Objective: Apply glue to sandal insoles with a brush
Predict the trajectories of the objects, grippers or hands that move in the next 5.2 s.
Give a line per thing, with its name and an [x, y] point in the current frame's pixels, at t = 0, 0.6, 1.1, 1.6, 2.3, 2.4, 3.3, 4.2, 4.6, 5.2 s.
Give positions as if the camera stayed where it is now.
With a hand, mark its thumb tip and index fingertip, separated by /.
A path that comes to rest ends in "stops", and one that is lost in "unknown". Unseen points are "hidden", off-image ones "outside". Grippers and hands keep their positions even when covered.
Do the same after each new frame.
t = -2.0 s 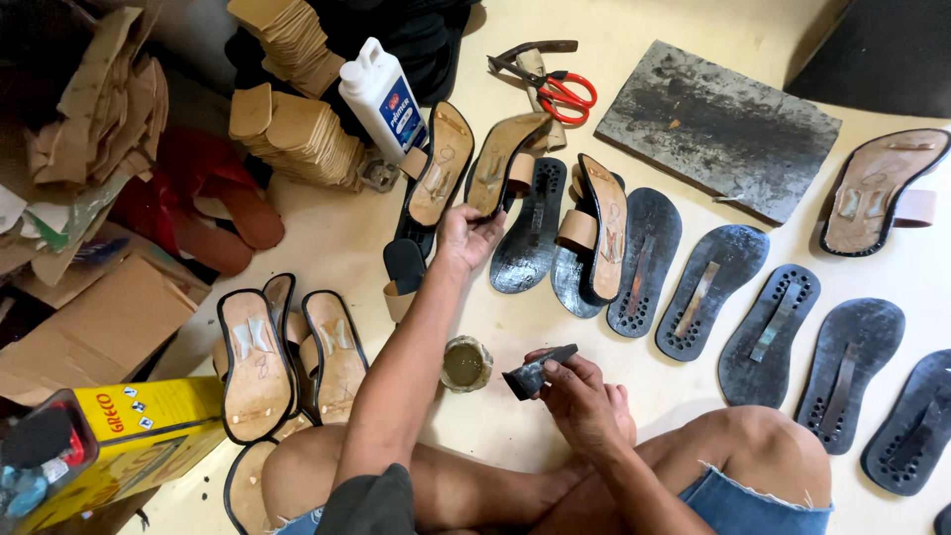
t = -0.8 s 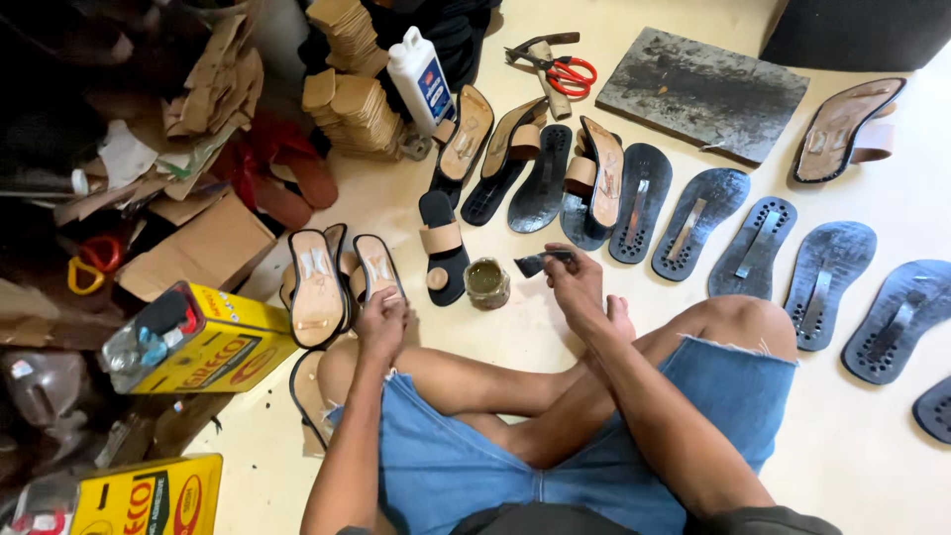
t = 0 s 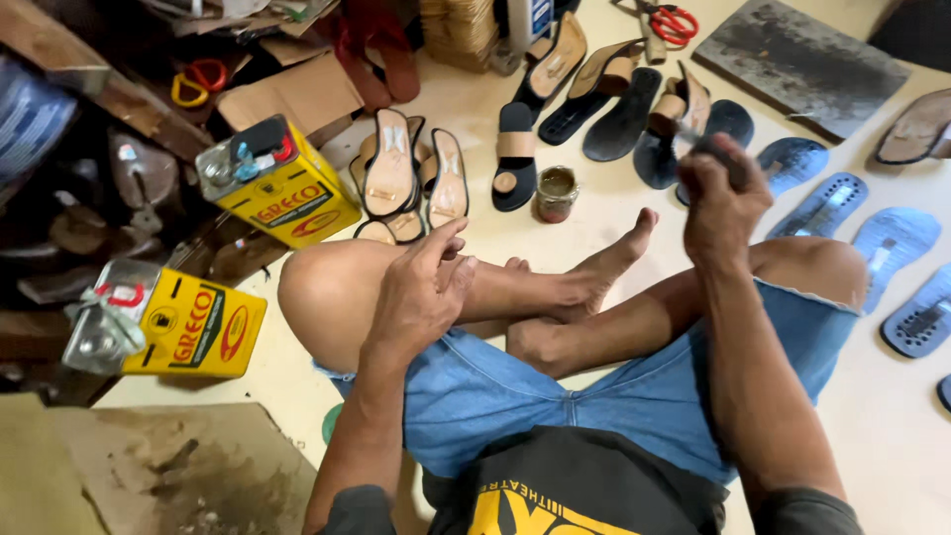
small black glue brush: [710, 149] [717, 138] [660, 157] [626, 155] [614, 156] [615, 155] [608, 164] [599, 168] stops
black toe-ring sandal with tan strap: [514, 156] [514, 156] [514, 156] [514, 156] [516, 164] [509, 164] [434, 127] [464, 102] [458, 88] [458, 88]
tan sandal insole with black edge: [389, 163] [389, 163] [389, 163] [389, 163] [389, 163] [389, 163] [389, 163] [389, 163] [395, 156] [434, 136]
left hand: [470, 260]/[465, 218] [352, 274]/[324, 241] [416, 231]/[388, 190] [533, 80]/[535, 75] [520, 175]/[519, 139] [514, 178]/[514, 139] [436, 85]/[451, 97] [439, 78]/[449, 90] [410, 106]/[360, 87] [415, 97]/[392, 89]
right hand: [695, 155]/[711, 141] [709, 183]/[732, 134] [671, 157]/[668, 153] [633, 158]/[629, 149] [622, 152]/[617, 151] [624, 153]/[618, 152] [620, 157]/[613, 163] [611, 159]/[605, 167] [615, 164]/[609, 172] [614, 167]/[609, 177]

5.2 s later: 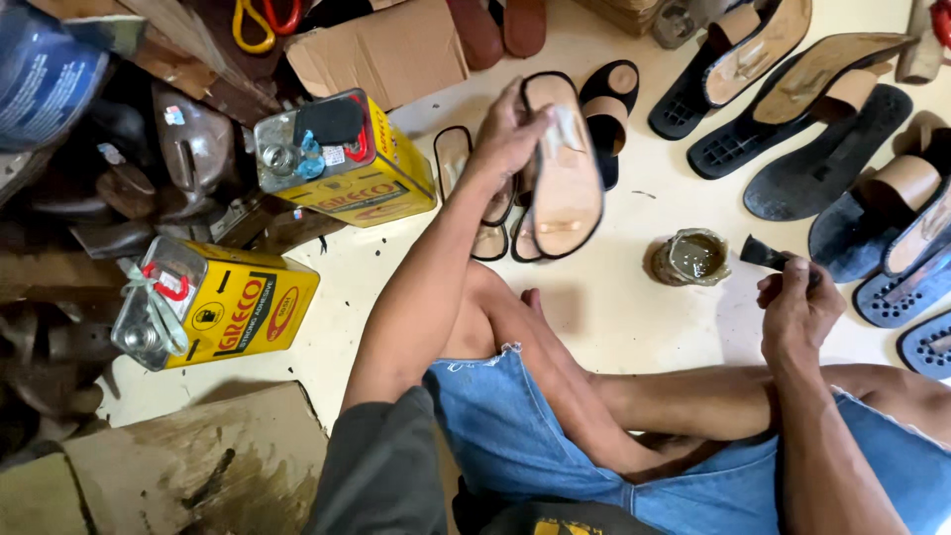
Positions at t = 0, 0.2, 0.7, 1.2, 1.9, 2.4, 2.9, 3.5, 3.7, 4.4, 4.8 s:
small black glue brush: [773, 257] [784, 260] [777, 257] [772, 257] [768, 257] [771, 258] [775, 256] [778, 257] [779, 256] [782, 259] [794, 256]
tan sandal insole with black edge: [563, 163] [596, 168] [604, 160] stops
tan sandal insole with black edge: [455, 171] [455, 171] [463, 208] [462, 163] stops
tan sandal insole with black edge: [463, 242] [463, 242] [463, 242] [463, 242] [463, 242] [439, 248] [502, 176] [596, 253] [593, 259] [596, 295] [621, 285]
left hand: [554, 109]/[522, 77] [579, 142]/[581, 123] [468, 127]/[442, 123] [460, 104]/[444, 97] [467, 127]/[426, 102] [434, 253]/[425, 259] [467, 127]/[468, 124] [588, 210]/[574, 173] [585, 218]/[592, 176] [564, 244]/[571, 208] [574, 234]/[569, 233]
right hand: [801, 260]/[784, 265] [816, 262]/[795, 267] [810, 260]/[790, 259] [805, 259]/[782, 262] [802, 259]/[782, 264] [802, 259]/[780, 265] [803, 258]/[785, 261] [810, 258]/[788, 256] [808, 257]/[787, 257] [811, 260]/[785, 255] [803, 265]/[799, 249]

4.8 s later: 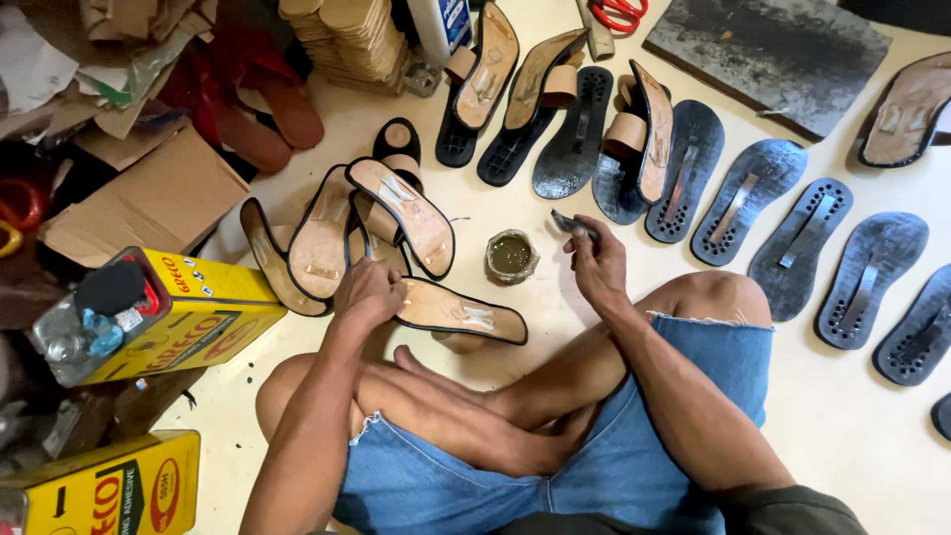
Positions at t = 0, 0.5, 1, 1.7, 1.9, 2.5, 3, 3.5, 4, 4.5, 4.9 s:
small black glue brush: [572, 226] [574, 224] [700, 170] outside outside [624, 176] [605, 152] [686, 163] [683, 169] [686, 159] [727, 120]
tan sandal insole with black edge: [906, 111] [906, 111] [906, 111] [925, 104] [927, 104] [499, 305] [494, 260] [447, 212] [423, 196] [400, 188] [428, 198]
tan sandal insole with black edge: [651, 131] [651, 131] [651, 131] [651, 131] [651, 131] [651, 131] [651, 131] [651, 131] [651, 131] [649, 124] [658, 105]
left hand: [399, 286]/[399, 285] [372, 246]/[378, 262] [374, 234]/[387, 252] [386, 216]/[387, 214] [393, 215]/[394, 215] [338, 240]/[400, 214] [411, 275]/[416, 255] [381, 247]/[387, 232] [378, 257]/[376, 230] [375, 264]/[367, 227] [395, 275]/[385, 249]
right hand: [580, 230]/[574, 219] [568, 240]/[575, 213] [663, 203]/[710, 159] [920, 139]/outside [937, 144]/outside [616, 262]/[654, 165] [620, 183]/[623, 147] [662, 178]/[696, 154] [650, 177]/[696, 157] [636, 158]/[701, 155] [674, 146]/[738, 115]

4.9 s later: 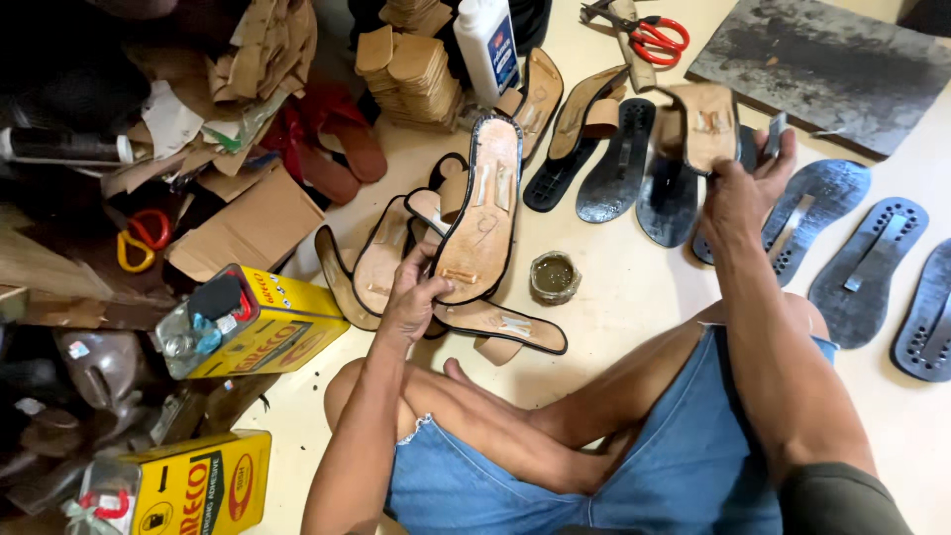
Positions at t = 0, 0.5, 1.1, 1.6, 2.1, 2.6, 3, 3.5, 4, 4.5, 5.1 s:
small black glue brush: [774, 137] [880, 155] [869, 158] [872, 153] [823, 124] [795, 139] [808, 141] [836, 149] [831, 149] [828, 149] [812, 150]
tan sandal insole with black edge: [481, 211] [655, 181] [714, 171] [712, 169] [704, 176] stops
tan sandal insole with black edge: [703, 126] [811, 130] [816, 126] [816, 120] [705, 123] [683, 183] [683, 198] [647, 133] [648, 125] [662, 106] [647, 129]
left hand: [451, 286]/[442, 262] [628, 248]/[625, 226] [677, 235]/[673, 209] [693, 243]/[688, 224] [643, 155]/[648, 151] [608, 209]/[588, 172] [620, 249]/[597, 196] [628, 190]/[609, 166] [635, 164]/[613, 144] [637, 139]/[628, 133] [626, 152]/[615, 163]
right hand: [720, 164]/[787, 132] [815, 171]/[894, 159] [811, 174]/[889, 159] [811, 174]/[889, 153] [787, 184]/[834, 122] [765, 181]/[801, 134] [765, 169]/[813, 135] [831, 157]/[842, 148] [829, 157]/[836, 150] [828, 161]/[833, 151] [820, 163]/[819, 152]

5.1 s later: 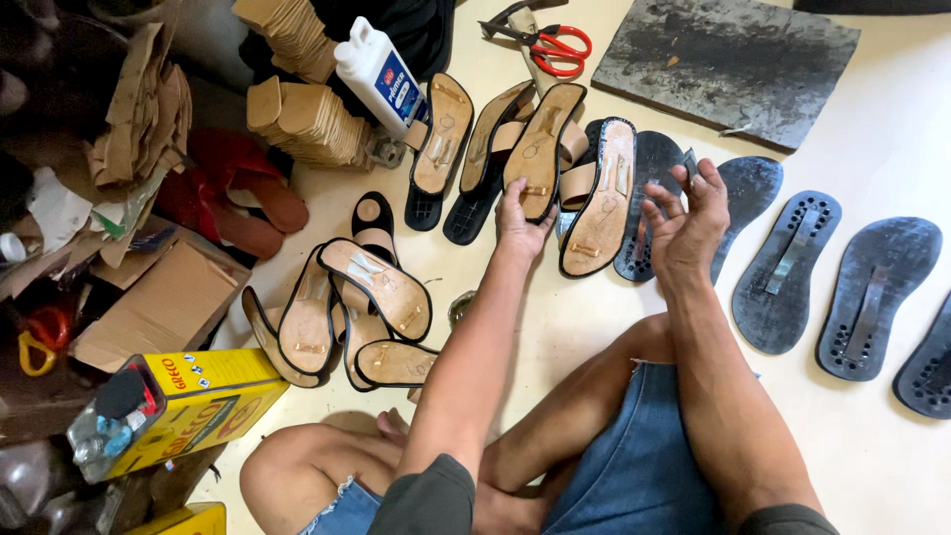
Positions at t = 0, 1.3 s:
small black glue brush: [689, 165] [574, 242]
tan sandal insole with black edge: [541, 150] [507, 178]
left hand: [526, 175]/[522, 184] [254, 374]/[269, 383]
right hand: [695, 180]/[700, 163] [585, 233]/[585, 239]

